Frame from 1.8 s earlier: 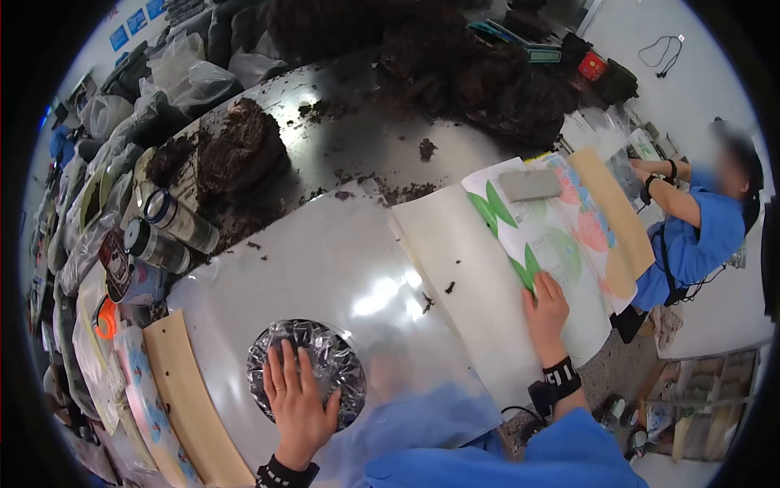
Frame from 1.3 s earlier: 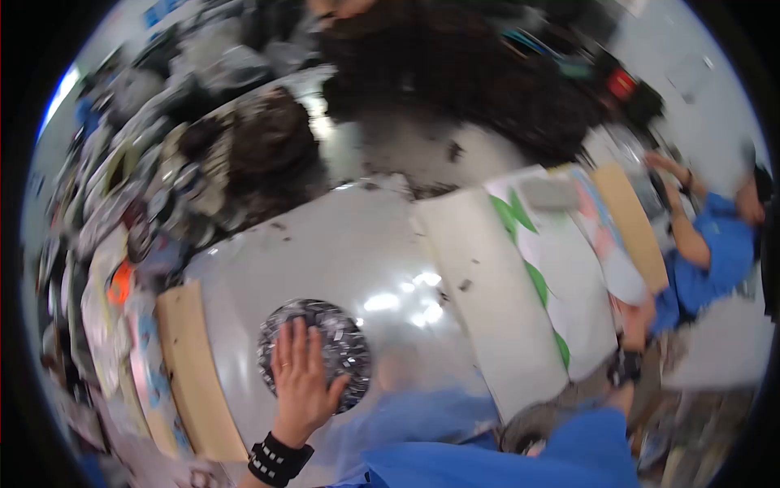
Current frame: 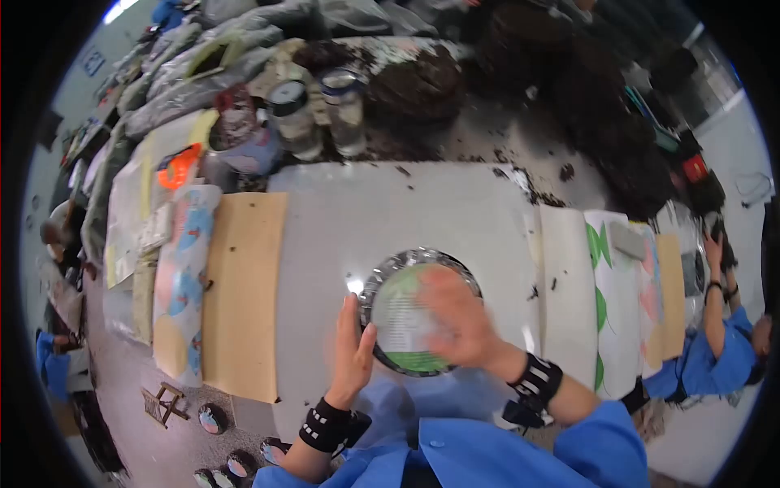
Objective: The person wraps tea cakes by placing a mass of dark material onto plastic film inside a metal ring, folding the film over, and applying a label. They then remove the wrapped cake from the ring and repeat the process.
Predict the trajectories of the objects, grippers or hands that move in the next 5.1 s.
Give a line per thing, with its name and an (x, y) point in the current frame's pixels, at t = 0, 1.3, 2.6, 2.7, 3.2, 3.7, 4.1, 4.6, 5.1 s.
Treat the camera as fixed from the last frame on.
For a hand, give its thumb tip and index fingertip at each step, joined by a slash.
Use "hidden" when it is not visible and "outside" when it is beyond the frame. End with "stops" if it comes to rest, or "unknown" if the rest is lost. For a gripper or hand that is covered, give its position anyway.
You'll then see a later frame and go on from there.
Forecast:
metal ring mold: (420, 312) (412, 316) (426, 329) (428, 334) (444, 389) (404, 390) (404, 409) (414, 302) (409, 291)
film-wrapped dark cake: (420, 311) (412, 318) (420, 324) (424, 322) (323, 398) hidden hidden hidden hidden
round pink and blue label: hidden (107, 329) (441, 315) (446, 319) (312, 422) hidden hidden hidden hidden
clear plastic film sheet: hidden hidden hidden hidden hidden (402, 321) (403, 306) (408, 333) (413, 295)
left hand: (372, 327)/(357, 300) (157, 360)/(150, 354) (377, 333)/(379, 297) (404, 345)/(408, 312) (440, 449)/(449, 424) (321, 418)/(316, 411) (328, 435)/(323, 429) (341, 436)/(340, 433) (415, 333)/(399, 284)
right hand: (431, 330)/(434, 279) (505, 312)/(493, 306) (379, 358)/(380, 307) (384, 362)/(386, 311) (363, 410)/(353, 365) (442, 426)/(450, 390) (444, 452)/(449, 433) (434, 383)/(443, 351) (503, 424)/(507, 402)

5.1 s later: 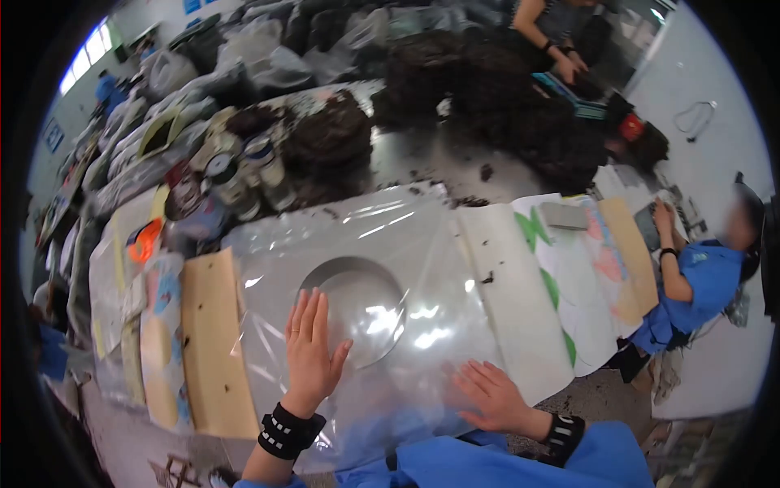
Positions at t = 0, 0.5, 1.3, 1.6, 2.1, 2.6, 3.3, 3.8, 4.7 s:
dark clump of dried material: hidden (558, 143) (576, 146) (581, 147) (499, 127) (434, 162) (350, 274) (348, 306) (352, 305)
left hand: (350, 344)/(325, 303) (364, 332)/(338, 295) unknown
right hand: (467, 417)/(464, 394) (535, 202)/(538, 196) unknown

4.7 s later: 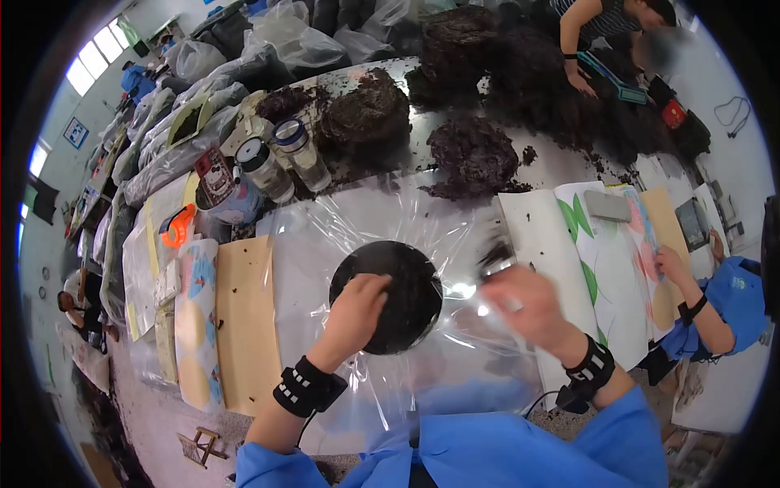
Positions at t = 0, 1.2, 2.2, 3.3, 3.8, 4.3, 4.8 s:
dark round mass of dried material: (472, 156) (472, 156) (472, 162) (401, 272) (391, 263) (375, 283) (384, 290)
left hand: (379, 294)/(380, 279) (356, 360)/(356, 352) (448, 172)/(442, 142) (368, 349)/(381, 311) (381, 339)/(397, 303) (387, 349)/(399, 304) (390, 347)/(403, 315)
right hand: (496, 297)/(491, 284) (459, 294)/(456, 270) (509, 143)/(524, 147) (447, 243)/(441, 234) (447, 233)/(448, 230) (437, 268)/(429, 262) (425, 192)/(427, 167)

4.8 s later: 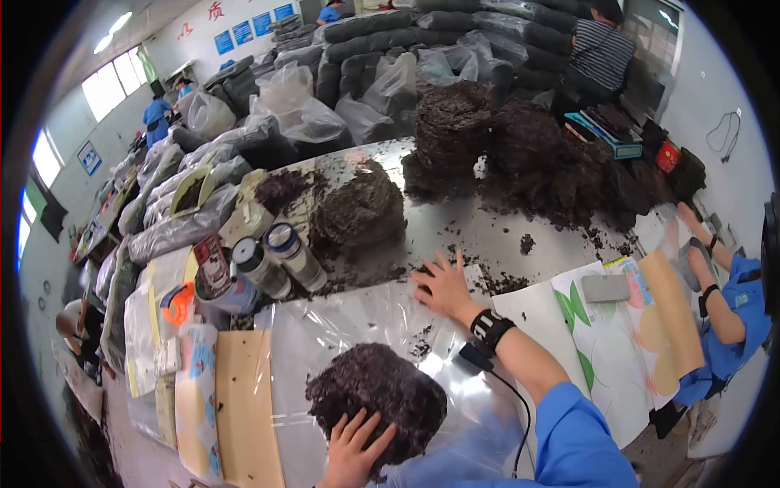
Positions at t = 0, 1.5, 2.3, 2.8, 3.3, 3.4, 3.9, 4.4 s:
clear plastic film sheet: (384, 384) (384, 384) (384, 384) (384, 384) (384, 384) (384, 384) (384, 384) (380, 400)
dark round mass of dried material: (377, 400) (380, 411) (357, 418) (360, 412) (372, 399) (371, 402) (374, 408) (375, 412)
left hand: (381, 453)/(393, 428) (378, 467)/(377, 437) (336, 441)/(300, 408) (351, 424)/(333, 393) (354, 395)/(353, 368) (347, 397)/(344, 366) (267, 384)/(267, 374) (274, 435)/(255, 412)
right hand: (419, 296)/(421, 268) (422, 396)/(427, 363) (399, 390)/(401, 358) (356, 452)/(336, 394) (365, 433)/(355, 391) stops

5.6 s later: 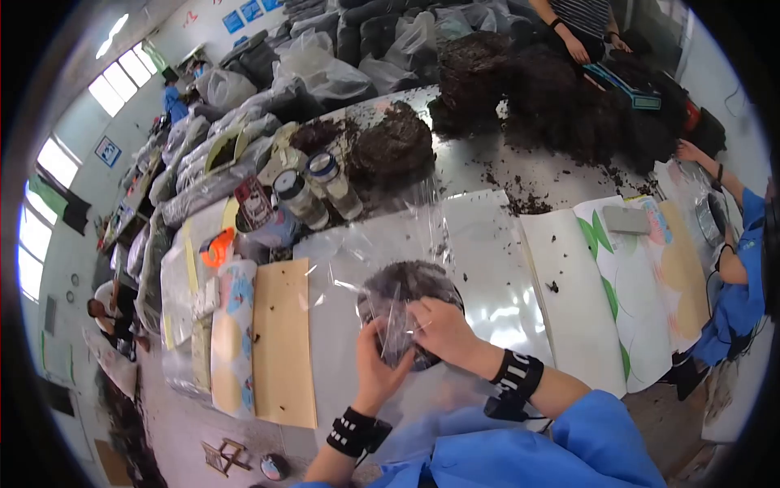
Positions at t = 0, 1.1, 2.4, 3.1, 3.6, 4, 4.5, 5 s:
metal ring mold: (411, 317) (411, 317) (411, 317) (411, 317) (411, 317) (411, 317) (411, 317) (380, 316)
clear plastic film sheet: (400, 299) (406, 310) (414, 315) (414, 315) (414, 315) (414, 315) (414, 315) (383, 316)
dark round mass of dried material: (411, 312) (407, 311) (414, 315) (414, 315) (414, 315) (414, 315) (414, 315) (383, 316)
left hand: (412, 353)/(377, 321) (413, 319)/(389, 294) (441, 332)/(417, 286) (443, 330)/(415, 284) (438, 340)/(436, 306) (387, 320)/(377, 280) (382, 343)/(367, 328) (306, 325)/(310, 318)
right hand: (412, 336)/(411, 304) (405, 300)/(417, 291) (520, 255)/(519, 251) (618, 212)/(619, 213) (427, 362)/(428, 303) (399, 334)/(392, 283) (451, 304)/(460, 271) (422, 326)/(425, 304)

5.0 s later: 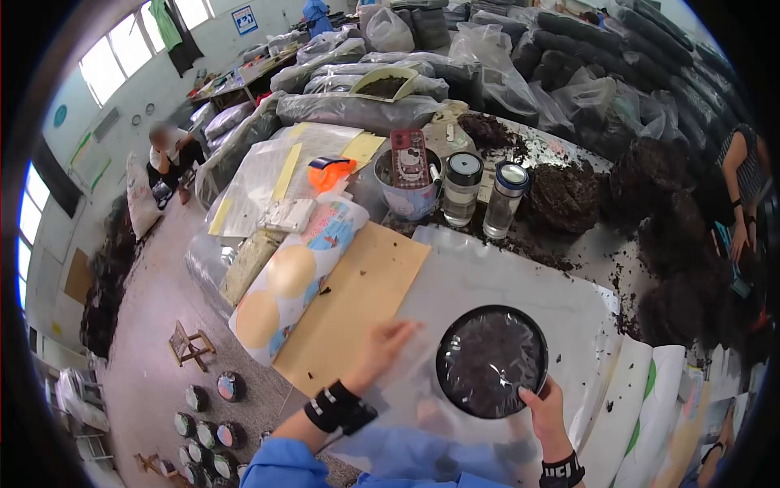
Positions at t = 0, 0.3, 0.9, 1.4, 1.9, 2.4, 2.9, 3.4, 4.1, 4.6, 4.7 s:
metal ring mold: (492, 361) (499, 360) (516, 365) (504, 363) (518, 410) (524, 473) (487, 439) (473, 471) (403, 473) (524, 371) (524, 371)
clear plastic film sheet: (492, 361) (499, 361) (523, 377) (509, 361) (507, 345) (359, 435) hidden hidden hidden hidden hidden
dark round mass of dried material: (492, 361) (499, 361) (522, 375) (509, 361) (507, 345) (359, 435) hidden hidden hidden hidden hidden
round pink and blue label: (329, 227) (333, 221) (541, 360) (524, 357) (522, 353) (356, 460) hidden hidden hidden hidden hidden
clear plastic film sheet: hidden hidden hidden hidden hidden hidden (497, 376) (508, 390) (524, 418) (523, 378) (526, 372)
left hand: (414, 327)/(419, 321) (348, 247)/(343, 239) (473, 389)/(503, 373) (456, 375)/(460, 362) (515, 387)/(530, 371) outside/(518, 477) (380, 443)/(378, 437) (361, 455)/(363, 449) (382, 440)/(387, 437) (515, 407)/(526, 370) (520, 409)/(528, 359)
right hand: (521, 390)/(526, 368) (524, 394)/(528, 370) (540, 400)/(540, 386) (473, 376)/(487, 339) (471, 374)/(487, 336) (430, 441)/(437, 401) (499, 487)/(514, 457) outside outside/(449, 484) outside outside

